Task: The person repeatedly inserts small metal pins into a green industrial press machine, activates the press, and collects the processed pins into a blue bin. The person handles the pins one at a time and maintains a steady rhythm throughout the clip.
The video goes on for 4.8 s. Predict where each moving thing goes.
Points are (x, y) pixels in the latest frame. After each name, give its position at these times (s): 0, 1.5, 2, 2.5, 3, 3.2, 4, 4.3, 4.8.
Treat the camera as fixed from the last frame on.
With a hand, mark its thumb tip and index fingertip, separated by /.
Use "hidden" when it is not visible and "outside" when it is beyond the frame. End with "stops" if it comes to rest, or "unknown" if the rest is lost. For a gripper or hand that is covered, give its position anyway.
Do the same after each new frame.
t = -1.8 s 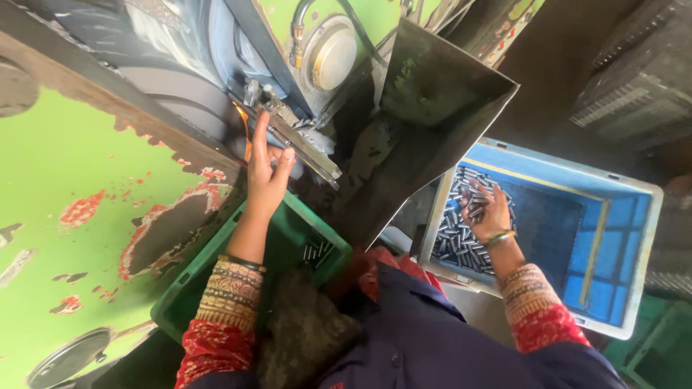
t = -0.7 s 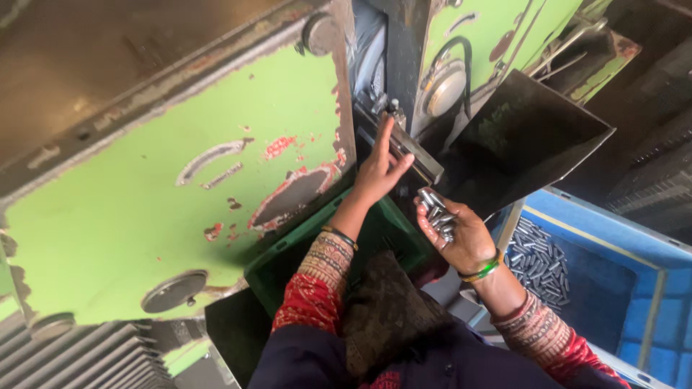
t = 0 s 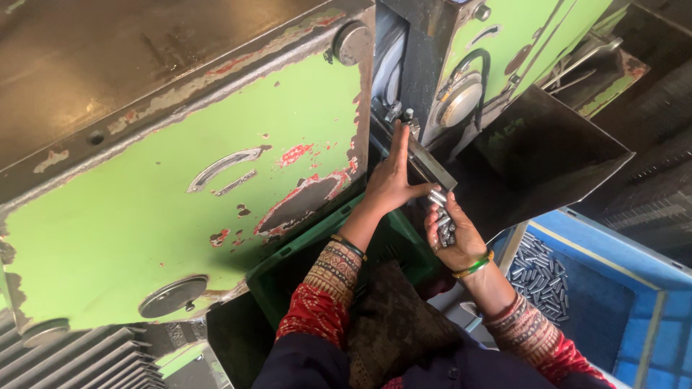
handful of small metal pins: (443, 219) (450, 233) (452, 232) (447, 230) (448, 235) (451, 227) (451, 230) (443, 227) (453, 233)
left hand: (437, 191)/(400, 124) (439, 188)/(408, 127) (432, 172)/(409, 128) (442, 188)/(409, 127) (432, 173)/(409, 128) (430, 169)/(410, 127) (433, 173)/(411, 129) (440, 193)/(408, 130) (436, 178)/(411, 129)
right hand: (452, 194)/(439, 204) (466, 218)/(445, 208) (461, 210)/(452, 207) (461, 212)/(445, 208) (458, 214)/(443, 206) (463, 205)/(449, 200) (458, 210)/(448, 202) (453, 202)/(445, 203) (458, 213)/(448, 204)

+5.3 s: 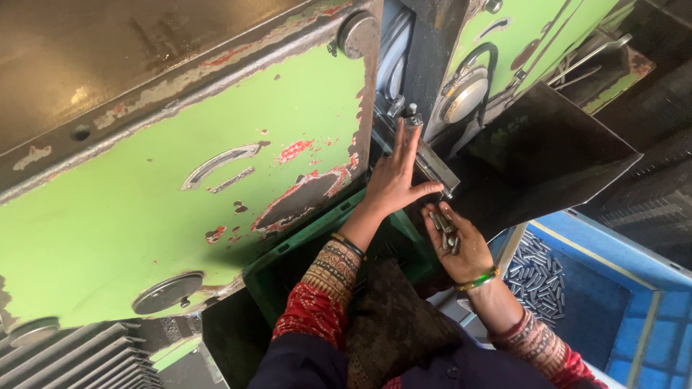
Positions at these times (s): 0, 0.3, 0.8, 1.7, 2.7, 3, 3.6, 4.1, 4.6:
left hand: (442, 187)/(414, 124) (436, 176)/(414, 125) (440, 180)/(415, 125) (442, 191)/(417, 126) (436, 170)/(417, 123) (442, 192)/(415, 126) (437, 173)/(416, 124) (441, 182)/(416, 124) (441, 193)/(415, 128)
right hand: (456, 212)/(443, 209) (449, 229)/(441, 209) (458, 199)/(452, 198) (457, 203)/(454, 202) (459, 206)/(447, 202) (459, 196)/(449, 201) (460, 204)/(456, 202) (448, 218)/(435, 212) (455, 198)/(449, 198)

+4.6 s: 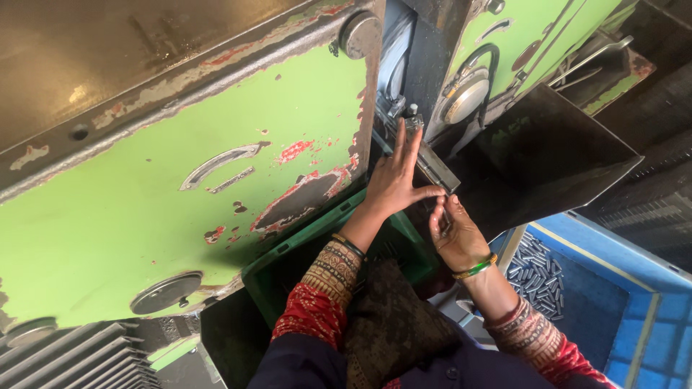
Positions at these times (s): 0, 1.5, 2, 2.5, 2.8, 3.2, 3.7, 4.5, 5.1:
handful of small metal pins: (444, 221) (449, 198) hidden hidden hidden hidden hidden hidden hidden
left hand: (441, 192)/(415, 128) (433, 168)/(416, 125) (442, 195)/(416, 122) (429, 176)/(406, 119) (420, 167)/(401, 118) (411, 157)/(398, 117) (407, 147)/(395, 114) (410, 144)/(399, 112) (410, 148)/(401, 116)
right hand: (455, 198)/(449, 198) (457, 205)/(449, 195) (448, 188)/(451, 192) (510, 247)/(511, 241) (522, 280)/(546, 255) (481, 291)/(485, 264) (490, 257)/(500, 227) (485, 293)/(479, 266) (489, 270)/(485, 252)

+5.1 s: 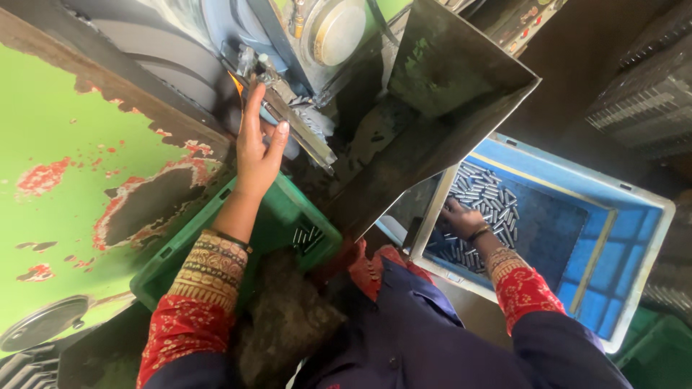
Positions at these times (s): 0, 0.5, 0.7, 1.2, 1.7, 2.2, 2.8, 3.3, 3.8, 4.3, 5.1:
handful of small metal pins: (451, 214) (462, 212) (477, 214) (490, 222) (394, 227) (335, 205) (346, 211) (344, 223) (342, 203) (346, 219) (347, 204)
left hand: (285, 124)/(261, 89) (286, 123)/(259, 87) (289, 125)/(262, 89) (297, 136)/(259, 93) (299, 146)/(257, 98) (323, 179)/(265, 98) (316, 175)/(253, 99) (313, 153)/(270, 98) (322, 182)/(265, 102) (313, 159)/(269, 103) (320, 175)/(265, 103)
right hand: (441, 225)/(435, 206) (470, 188)/(455, 187) (489, 197)/(473, 188) (502, 210)/(498, 206) (406, 219)/(397, 206) (339, 190)/(334, 172) (347, 192)/(342, 180) (347, 205)/(333, 193) (349, 171)/(342, 178) (360, 204)/(344, 200) (356, 176)/(346, 183)

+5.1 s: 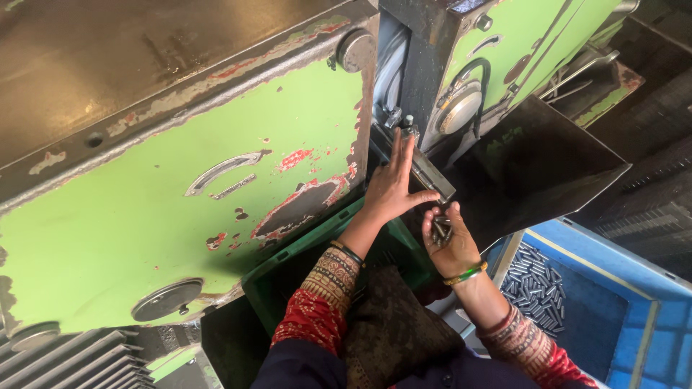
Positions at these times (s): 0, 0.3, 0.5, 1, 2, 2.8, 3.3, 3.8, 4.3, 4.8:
left hand: (438, 196)/(407, 133) (433, 185)/(408, 133) (431, 179)/(409, 134) (436, 191)/(409, 134) (439, 199)/(409, 135) (435, 192)/(408, 135) (431, 184)/(408, 136) (437, 197)/(408, 135) (430, 180)/(410, 135) (438, 200)/(409, 136)
right hand: (454, 206)/(444, 210) (452, 223)/(443, 218) (459, 213)/(450, 212) (454, 220)/(446, 218) (452, 211)/(447, 214) (448, 210)/(444, 206) (461, 219)/(470, 212) (454, 209)/(467, 205) (454, 225)/(443, 215) (451, 213)/(447, 216)

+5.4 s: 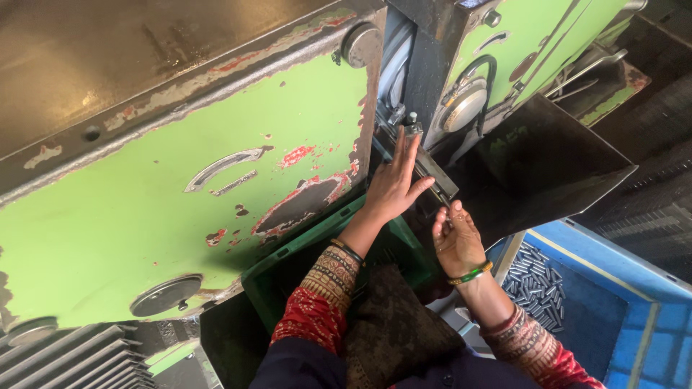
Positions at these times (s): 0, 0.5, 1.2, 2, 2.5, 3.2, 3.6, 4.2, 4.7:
handful of small metal pins: (447, 219) (437, 224) (445, 202) hidden hidden hidden hidden hidden hidden
left hand: (435, 180)/(414, 131) (438, 189)/(412, 133) (441, 197)/(417, 132) (423, 181)/(402, 125) (409, 170)/(395, 125) (402, 154)/(388, 121) (398, 144)/(388, 116) stops
right hand: (458, 206)/(454, 209) (446, 227)/(442, 221) (444, 204)/(448, 205) (508, 294)/(526, 265) (486, 263)/(505, 226) (498, 317)/(501, 279) (479, 286)/(481, 257) (483, 287)/(483, 261) (487, 257)/(491, 247)

